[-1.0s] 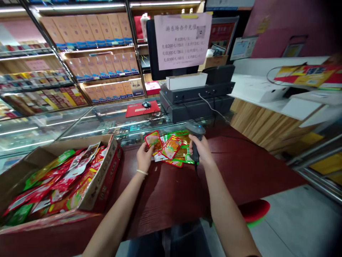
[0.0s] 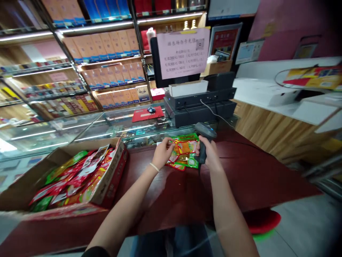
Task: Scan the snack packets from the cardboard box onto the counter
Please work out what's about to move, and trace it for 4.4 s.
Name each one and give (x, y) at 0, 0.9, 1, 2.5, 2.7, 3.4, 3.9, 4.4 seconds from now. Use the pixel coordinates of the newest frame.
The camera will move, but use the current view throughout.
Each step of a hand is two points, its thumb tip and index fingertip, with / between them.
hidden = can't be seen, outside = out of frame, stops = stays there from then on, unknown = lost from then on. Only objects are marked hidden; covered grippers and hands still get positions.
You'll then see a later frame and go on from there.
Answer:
black handheld barcode scanner: (205, 133) (114, 148) (110, 149) (170, 139) (172, 144) (169, 147) (207, 133) (214, 132)
white packet of dark jerky: (96, 158) (96, 158) (97, 158) (149, 151) (150, 154) (148, 154) (164, 148) (182, 140)
left hand: (175, 145)/(175, 141) (82, 157)/(84, 156) (93, 161)/(94, 161) (143, 156)/(144, 156) (143, 158)/(144, 158) (142, 158)/(142, 156) (164, 150)/(166, 147) (178, 146)/(181, 142)
right hand: (200, 137)/(201, 146) (109, 156)/(117, 159) (105, 158)/(111, 159) (166, 145)/(172, 149) (168, 149)/(173, 151) (165, 154)/(169, 155) (202, 136)/(203, 144) (208, 134)/(208, 143)

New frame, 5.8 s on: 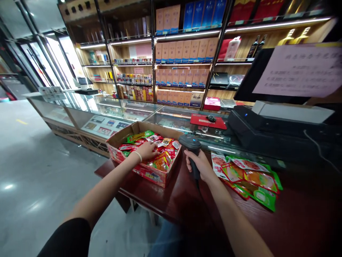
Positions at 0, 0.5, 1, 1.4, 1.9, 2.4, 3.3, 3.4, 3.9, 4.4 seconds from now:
black handheld barcode scanner: (190, 144) (200, 145) (237, 150) (258, 158) (234, 167) (250, 164) (308, 172) (303, 170) (260, 155) (205, 142)
long red snack packet: (158, 145) (157, 138) (191, 137) (206, 150) (200, 157) (202, 157) (240, 163) (235, 161) (220, 161) (220, 161)
left hand: (159, 153)/(157, 147) (153, 135)/(150, 136) (191, 141)/(184, 139) (209, 154)/(205, 150) (201, 158)/(198, 155) (203, 159)/(200, 155) (247, 181)/(248, 168) (246, 178)/(247, 167) (224, 154)/(226, 148) (152, 137)/(152, 136)
right hand: (186, 150)/(188, 152) (195, 152)/(199, 156) (230, 157)/(229, 160) (250, 162)/(251, 170) (231, 173)/(233, 169) (245, 169)/(247, 171) (297, 172)/(294, 174) (293, 171)/(289, 172) (252, 159)/(253, 169) (199, 148)/(201, 151)

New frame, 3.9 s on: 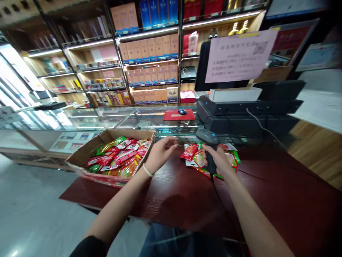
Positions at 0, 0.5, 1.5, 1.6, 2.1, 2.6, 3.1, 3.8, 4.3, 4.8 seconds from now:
black handheld barcode scanner: (208, 140) (161, 139) (149, 144) (154, 145) (195, 145) (209, 149) (206, 152) (201, 155) (207, 151) (216, 150)
orange snack packet with red edge: hidden (131, 168) (126, 150) (128, 147) (167, 144) (182, 155) (174, 153) (174, 150) (173, 149) (190, 158)
left hand: (177, 146)/(179, 140) (118, 145)/(118, 143) (123, 153)/(125, 149) (123, 150)/(127, 146) (162, 147)/(162, 144) (180, 155)/(178, 155) (166, 150)/(179, 154) (176, 155)/(176, 153) (173, 153)/(169, 151) (183, 159)/(184, 154)
right hand: (202, 145)/(206, 153) (155, 146)/(160, 149) (144, 152)/(148, 153) (149, 151)/(153, 152) (190, 150)/(193, 158) (205, 153)/(206, 162) (201, 157)/(203, 166) (198, 161)/(200, 164) (204, 157)/(206, 163) (211, 154)/(212, 164)

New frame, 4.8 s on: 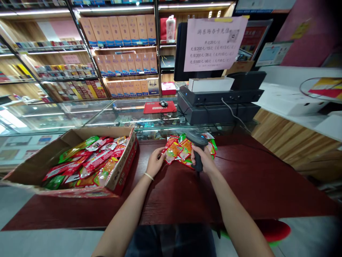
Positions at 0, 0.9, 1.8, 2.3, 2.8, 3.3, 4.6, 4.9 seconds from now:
black handheld barcode scanner: (196, 141) (150, 147) (153, 145) (186, 136) (187, 141) (187, 142) (212, 134) (217, 133)
orange snack packet with red edge: (106, 171) (106, 171) (101, 147) (161, 149) (154, 157) (153, 152) (173, 148) (170, 147)
left hand: (165, 154)/(166, 148) (105, 156)/(106, 152) (95, 145)/(101, 140) (158, 146)/(158, 143) (155, 148)/(154, 148) (154, 149)/(159, 147) (168, 147)/(170, 146) (185, 147)/(187, 144)
right hand: (192, 146)/(194, 155) (143, 156)/(149, 161) (147, 154)/(152, 157) (182, 143)/(186, 150) (184, 148)/(186, 156) (184, 148)/(186, 156) (207, 139)/(207, 142) (212, 139)/(211, 142)

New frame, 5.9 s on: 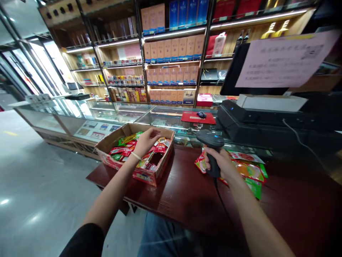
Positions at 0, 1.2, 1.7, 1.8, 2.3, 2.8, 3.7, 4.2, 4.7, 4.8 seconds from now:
black handheld barcode scanner: (211, 141) (222, 145) (241, 153) (236, 155) (228, 159) (279, 157) (291, 159) (225, 144) (184, 143) (182, 144)
long red snack packet: hidden (164, 127) (197, 151) (195, 153) (191, 153) (209, 154) (234, 161) stops
left hand: (161, 136)/(161, 133) (152, 122)/(150, 122) (190, 148)/(187, 149) (189, 151)/(187, 152) (185, 151)/(183, 152) (212, 160)/(211, 159) (239, 159)/(241, 157) (177, 135)/(177, 131) (153, 151)/(149, 152) (155, 156)/(149, 156)
right hand: (204, 147)/(205, 153) (216, 151)/(217, 158) (234, 157)/(236, 162) (231, 160)/(234, 164) (224, 164)/(229, 172) (269, 160)/(270, 169) (280, 161)/(277, 170) (218, 149)/(218, 157) (179, 150)/(182, 154) (178, 151)/(181, 154)

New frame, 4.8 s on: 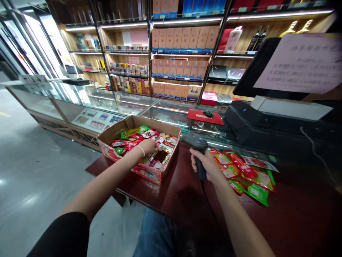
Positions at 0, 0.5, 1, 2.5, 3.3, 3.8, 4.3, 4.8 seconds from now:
black handheld barcode scanner: (195, 143) (203, 145) (238, 153) outside (304, 175) (217, 149) (209, 151) (219, 150)
white packet of dark jerky: (160, 156) (162, 155) (181, 132) (259, 170) (255, 170) stops
white packet of dark jerky: hidden hidden (162, 157) (162, 157) (162, 157) (162, 157) (163, 154) (161, 132)
left hand: (160, 152)/(154, 152) (160, 154)/(160, 147) (178, 132)/(175, 132) (251, 168)/(251, 167) (213, 142)/(211, 139) (160, 142)/(157, 145) (165, 154)/(159, 152) (159, 130)/(156, 127)
right hand: (190, 151)/(192, 154) (199, 152)/(200, 157) (231, 159)/(232, 168) outside (286, 180)/(285, 191) (210, 156)/(211, 162) (202, 156)/(203, 160) (213, 157)/(214, 163)

